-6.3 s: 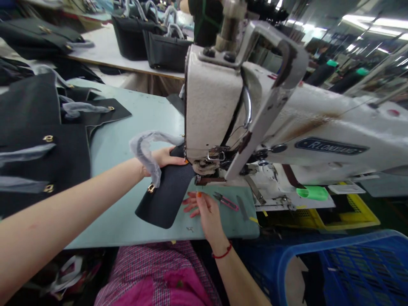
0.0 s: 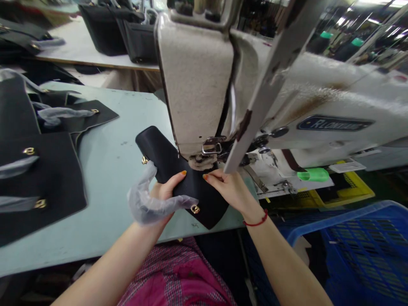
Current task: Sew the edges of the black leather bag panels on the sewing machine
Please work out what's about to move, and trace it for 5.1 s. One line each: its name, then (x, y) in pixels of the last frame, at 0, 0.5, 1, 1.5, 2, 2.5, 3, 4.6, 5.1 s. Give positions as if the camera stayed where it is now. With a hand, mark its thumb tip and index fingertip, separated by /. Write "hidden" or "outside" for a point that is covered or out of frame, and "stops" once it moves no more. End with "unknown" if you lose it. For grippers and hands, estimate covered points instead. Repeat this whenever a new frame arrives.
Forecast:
black leather bag panel with wrapped handle: (180, 177) (184, 178) (178, 175) (178, 174) (178, 176) (176, 177) (177, 176) (163, 160) (159, 179)
right hand: (204, 176)/(208, 188) (197, 176)/(196, 189) (195, 185)/(194, 199) (197, 191)/(192, 202) (195, 195)/(187, 206) (202, 192)/(193, 210) (198, 195)/(194, 211) (196, 202)/(190, 207) (197, 203)/(191, 210)

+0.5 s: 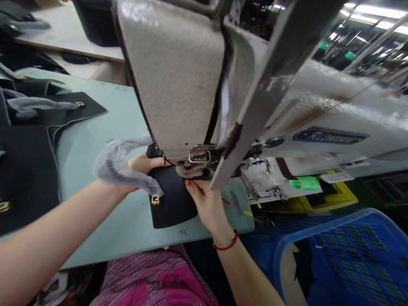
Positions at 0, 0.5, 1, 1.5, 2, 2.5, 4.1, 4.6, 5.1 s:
black leather bag panel with wrapped handle: (172, 183) (166, 179) (166, 179) (166, 181) (164, 181) (165, 180) (151, 162) (145, 183) (139, 202)
left hand: (180, 161)/(180, 151) (166, 145)/(172, 147) (148, 207)/(165, 191) (175, 198)/(181, 197) (178, 202)/(175, 211) (176, 202)/(175, 210) (179, 173)/(169, 182) unknown
right hand: (187, 181)/(185, 195) (183, 191)/(183, 205) (185, 198)/(179, 209) (182, 202)/(173, 214) (191, 199)/(181, 218) (186, 203)/(181, 219) (185, 208)/(178, 213) (186, 208)/(179, 216) (194, 201)/(190, 206)

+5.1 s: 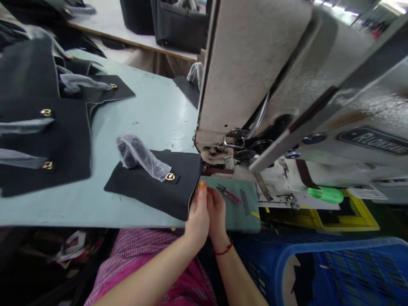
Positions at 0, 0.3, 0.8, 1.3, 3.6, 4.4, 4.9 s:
black leather bag panel with wrapped handle: (156, 183) (157, 179) (154, 178) (148, 181) (155, 158) (138, 161) (138, 160)
right hand: (206, 192)/(201, 196) (202, 172)/(203, 192) (197, 172)/(201, 192) (200, 169)/(207, 188) (203, 163)/(192, 178) (204, 183)/(198, 190) (208, 173)/(201, 168)

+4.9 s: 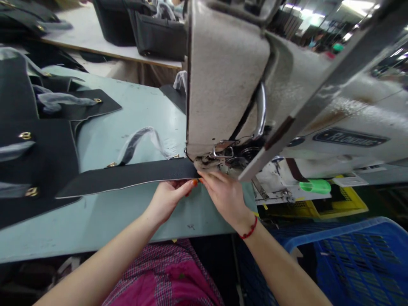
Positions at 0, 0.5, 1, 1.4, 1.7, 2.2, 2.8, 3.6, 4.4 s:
left hand: (198, 181)/(193, 185) (199, 180)/(200, 184) (196, 180)/(199, 184) (194, 178)/(197, 184) (193, 178)/(198, 177) (196, 179)/(195, 187) (197, 173)/(188, 183) (192, 173)/(187, 183) (195, 175)/(192, 182)
right hand: (203, 179)/(196, 175) (209, 178)/(198, 172) (200, 178)/(201, 177) (198, 176)/(199, 171) (197, 173)/(198, 168) (200, 178)/(197, 173) (203, 183)/(197, 175) (202, 185)/(197, 180) (197, 209)/(193, 205)

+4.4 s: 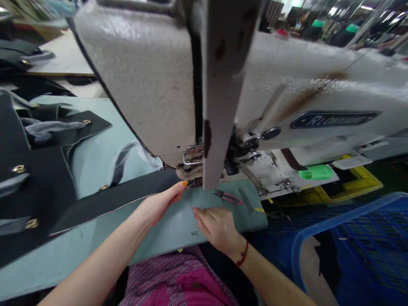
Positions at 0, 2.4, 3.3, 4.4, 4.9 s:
black leather bag panel with wrapped handle: (120, 196) (143, 256) (188, 242) (185, 236) (157, 252)
left hand: (187, 182)/(187, 188) (184, 179)/(184, 166) (176, 169)/(181, 165) (175, 185)/(183, 182) (146, 202)/(151, 196)
right hand: (197, 216)/(193, 211) (181, 184)/(187, 202) (186, 185)/(199, 199) unknown

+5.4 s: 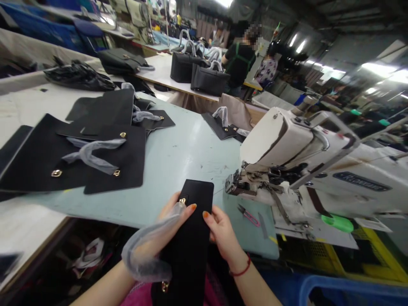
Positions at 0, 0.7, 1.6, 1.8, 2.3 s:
black leather bag panel with wrapped handle: (188, 242) (188, 239) (227, 170) stops
flat black leather panel with handle and gold rings: (117, 159) (117, 159) (168, 199) (181, 210) (186, 215)
left hand: (191, 207)/(191, 192) (192, 203)/(193, 194) (156, 188)/(153, 194) (173, 203)/(171, 203) (166, 247)/(157, 220)
right hand: (203, 213)/(198, 205) (208, 205)/(203, 209) (205, 214)/(190, 216) (203, 221)/(195, 226) (210, 232)/(203, 238)

